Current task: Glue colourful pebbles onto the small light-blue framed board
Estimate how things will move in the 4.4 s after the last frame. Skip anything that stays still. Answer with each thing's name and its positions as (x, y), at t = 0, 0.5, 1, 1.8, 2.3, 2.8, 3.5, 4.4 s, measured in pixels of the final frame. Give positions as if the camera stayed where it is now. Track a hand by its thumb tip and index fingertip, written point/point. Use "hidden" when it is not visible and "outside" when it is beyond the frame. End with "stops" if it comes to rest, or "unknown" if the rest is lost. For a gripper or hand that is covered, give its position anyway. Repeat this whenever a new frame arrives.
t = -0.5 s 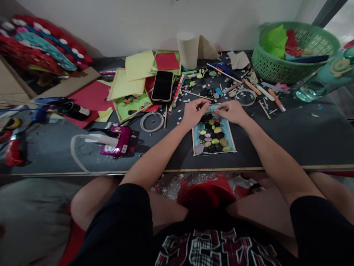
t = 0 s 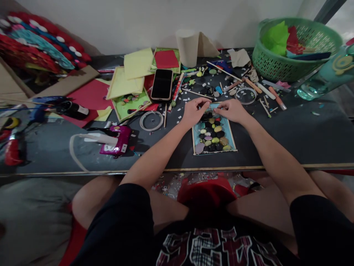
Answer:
right hand: (214, 110)/(218, 115) (215, 112)/(220, 117) (215, 113)/(218, 117) (216, 111)/(220, 117) (217, 110)/(220, 113) (217, 109)/(221, 112) (218, 105)/(222, 111) (215, 102)/(221, 76)

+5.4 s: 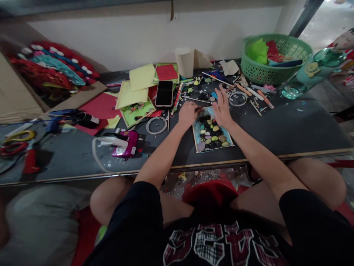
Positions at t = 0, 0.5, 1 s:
thin wooden frame stick: (207, 107) (205, 108) (207, 100)
left hand: (199, 111)/(200, 110) (194, 110)/(196, 110) (194, 102)/(195, 106)
right hand: (213, 103)/(214, 90) (212, 104)/(211, 98) (210, 105)/(209, 107)

